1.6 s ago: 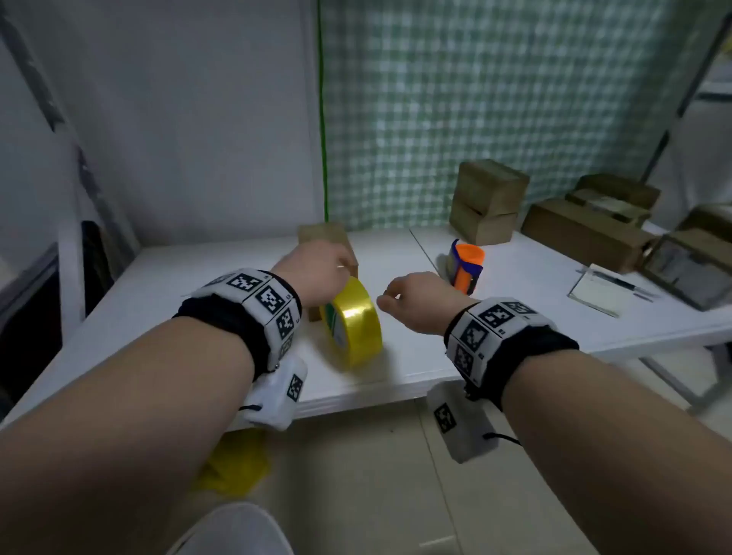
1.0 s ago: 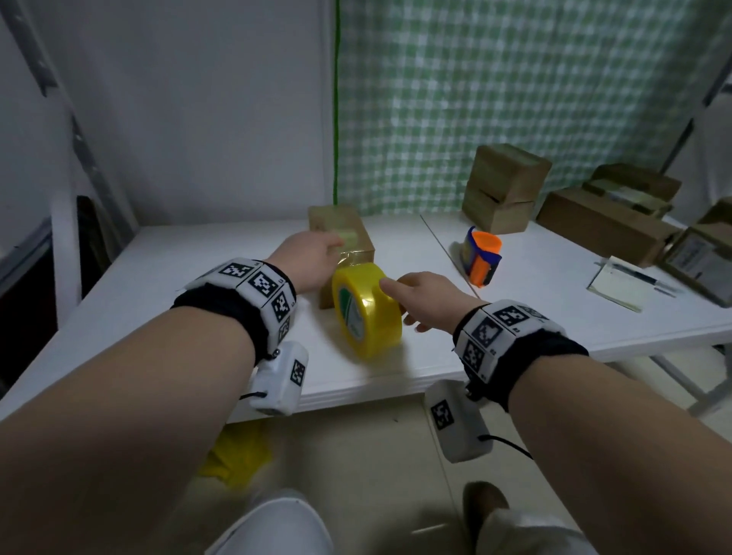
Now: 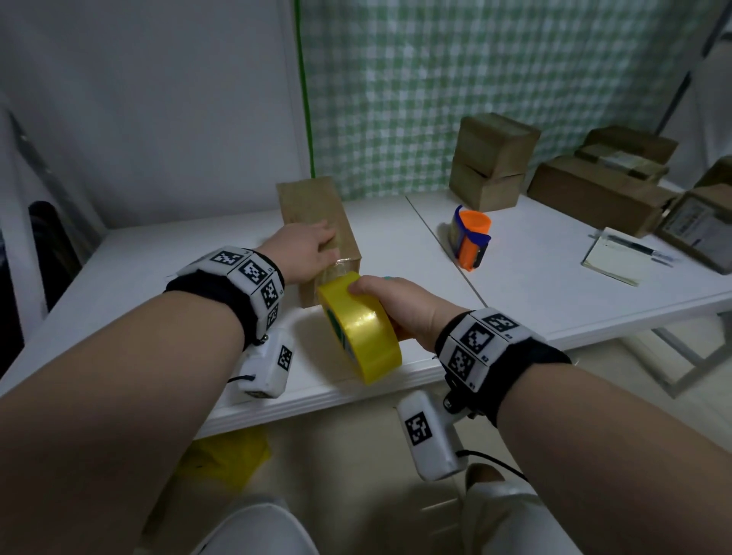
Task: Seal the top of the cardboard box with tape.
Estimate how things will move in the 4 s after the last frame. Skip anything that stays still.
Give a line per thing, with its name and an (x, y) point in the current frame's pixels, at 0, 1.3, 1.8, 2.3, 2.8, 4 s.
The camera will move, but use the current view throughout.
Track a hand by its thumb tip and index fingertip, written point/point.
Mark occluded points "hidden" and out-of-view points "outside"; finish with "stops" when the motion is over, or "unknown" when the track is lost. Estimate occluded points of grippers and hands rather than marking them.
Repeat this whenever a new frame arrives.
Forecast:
small taped cardboard box: (318, 232) (330, 257) (331, 256) (329, 247) (336, 242) (385, 242)
yellow tape roll: (359, 326) (365, 332) (363, 347) (351, 329) (354, 338) (329, 314)
small teal cutter: hidden (383, 283) (383, 283) (383, 283) (384, 283) (383, 246)
left hand: (338, 251)/(334, 227) (335, 260)/(346, 240) (348, 271)/(339, 237) (374, 259)/(339, 241) (374, 277)/(348, 247) (363, 287)/(363, 262)
right hand: (349, 285)/(349, 304) (353, 286)/(356, 301) (361, 286)/(358, 311) (376, 269)/(377, 306) (387, 283)/(387, 280) (372, 252)/(371, 231)

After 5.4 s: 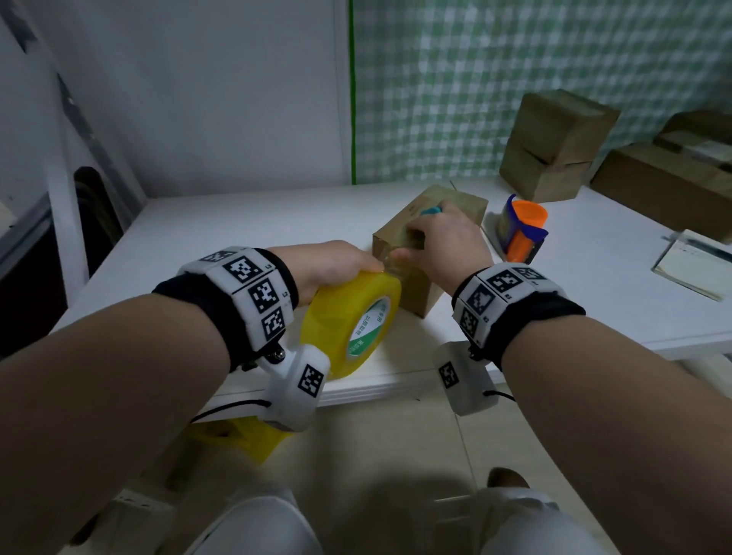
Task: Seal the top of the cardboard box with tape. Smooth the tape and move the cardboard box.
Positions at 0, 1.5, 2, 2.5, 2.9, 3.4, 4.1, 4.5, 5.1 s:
yellow tape roll: (351, 322) (341, 323) (341, 321) (344, 322) (344, 322) (330, 320) (326, 326) (324, 314) (324, 314)
small teal cutter: (431, 213) (395, 241) (389, 245) (391, 247) (396, 247) (416, 241) (463, 216) hidden hidden
left hand: (387, 267)/(382, 280) (377, 268)/(367, 275) (376, 266)/(371, 276) (379, 267)/(373, 276) (379, 265)/(369, 274) (358, 262)/(352, 273) (345, 290)/(334, 265) (411, 232)/(412, 227) (445, 257)/(426, 232)
right hand: (387, 253)/(409, 232) (385, 255)/(390, 249) (379, 252)/(381, 245) (383, 256)/(388, 249) (387, 260)/(389, 254) (412, 258)/(424, 257) (462, 219)/(449, 212) (468, 229)/(448, 226) (452, 224)/(449, 245)

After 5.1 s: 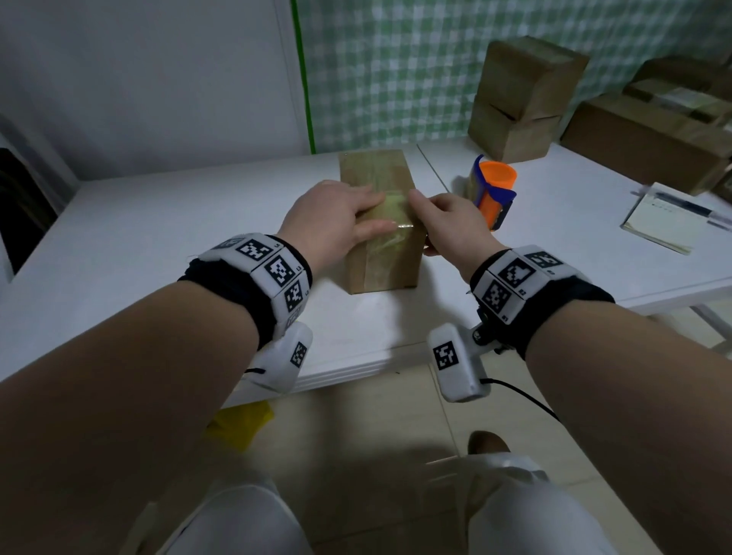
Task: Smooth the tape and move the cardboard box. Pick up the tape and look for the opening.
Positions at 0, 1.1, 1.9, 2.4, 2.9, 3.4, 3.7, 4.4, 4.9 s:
small taped cardboard box: (381, 221) (387, 223) (388, 222) (385, 225) (384, 223) (393, 181) (401, 147) (418, 147) (418, 147)
yellow tape roll: (269, 297) (269, 297) (269, 297) (269, 297) (269, 297) (269, 297) (269, 297) (269, 297) (277, 311)
left hand: (402, 226)/(384, 200) (410, 250)/(382, 208) (411, 257)/(379, 217) (383, 253)/(381, 195) (380, 204)/(378, 194) (359, 130)/(372, 160) (356, 114)/(368, 141) (341, 203)/(318, 215) (306, 286)/(293, 250)
right hand: (411, 189)/(410, 213) (401, 196)/(410, 217) (405, 196)/(412, 223) (427, 273)/(414, 269) (387, 256)/(427, 189) (372, 188)/(415, 164) (396, 153)/(430, 134) (402, 200)/(414, 200) (424, 271)/(421, 261)

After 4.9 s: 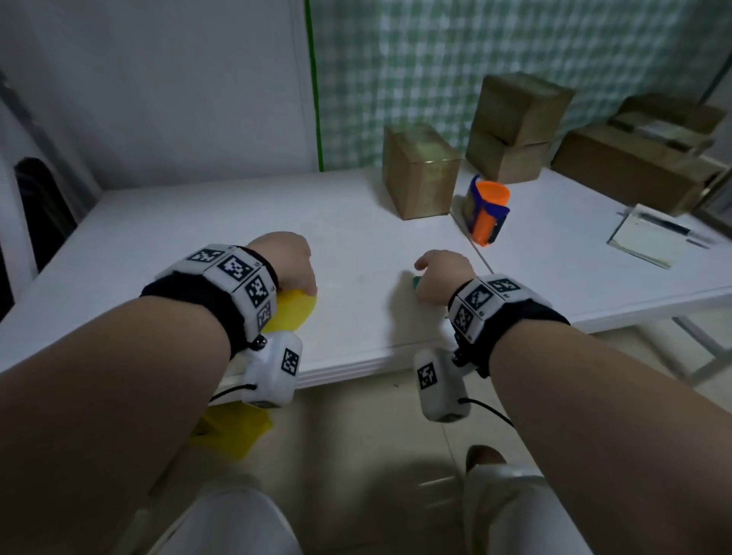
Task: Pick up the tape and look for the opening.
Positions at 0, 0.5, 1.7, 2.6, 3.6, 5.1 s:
yellow tape roll: (289, 308) (372, 273) (358, 283) (365, 285) (357, 284) (353, 287)
left hand: (316, 286)/(304, 255) (378, 239)/(370, 218) (350, 211)/(362, 219) (350, 228)/(352, 211) (348, 231)/(354, 222) (345, 244)/(348, 227)
right hand: (425, 278)/(422, 269) (380, 227)/(389, 220) (367, 235)/(364, 234) (370, 209)/(367, 217) (376, 223)/(360, 226) (375, 232)/(360, 230)

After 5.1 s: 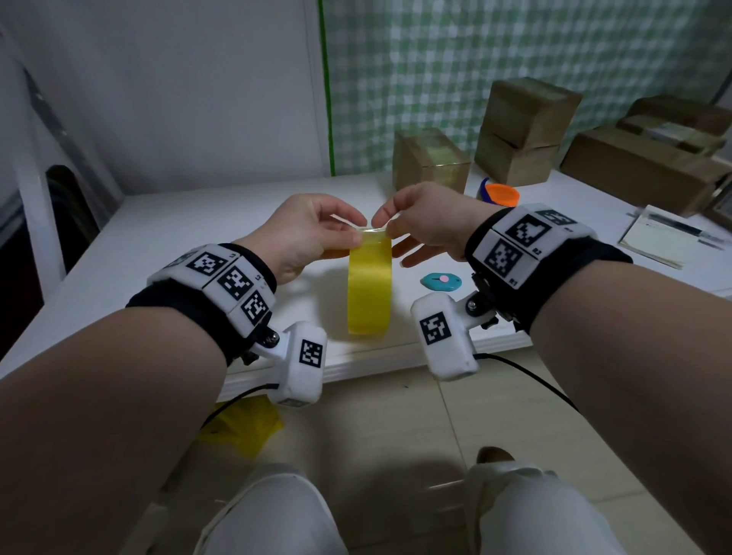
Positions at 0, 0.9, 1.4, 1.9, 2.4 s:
yellow tape roll: (369, 283) (374, 284) (366, 250) (375, 230) (393, 243)
small teal cutter: (440, 281) (440, 281) (440, 284) (396, 250) hidden
left hand: (360, 242)/(364, 226) (367, 230)/(351, 229) (362, 201)/(366, 211) (393, 208)/(376, 186) (414, 262)/(418, 239)
right hand: (389, 232)/(375, 230) (374, 230)/(391, 230) (431, 276)/(437, 264) (407, 245)/(407, 232) (432, 237)/(428, 237)

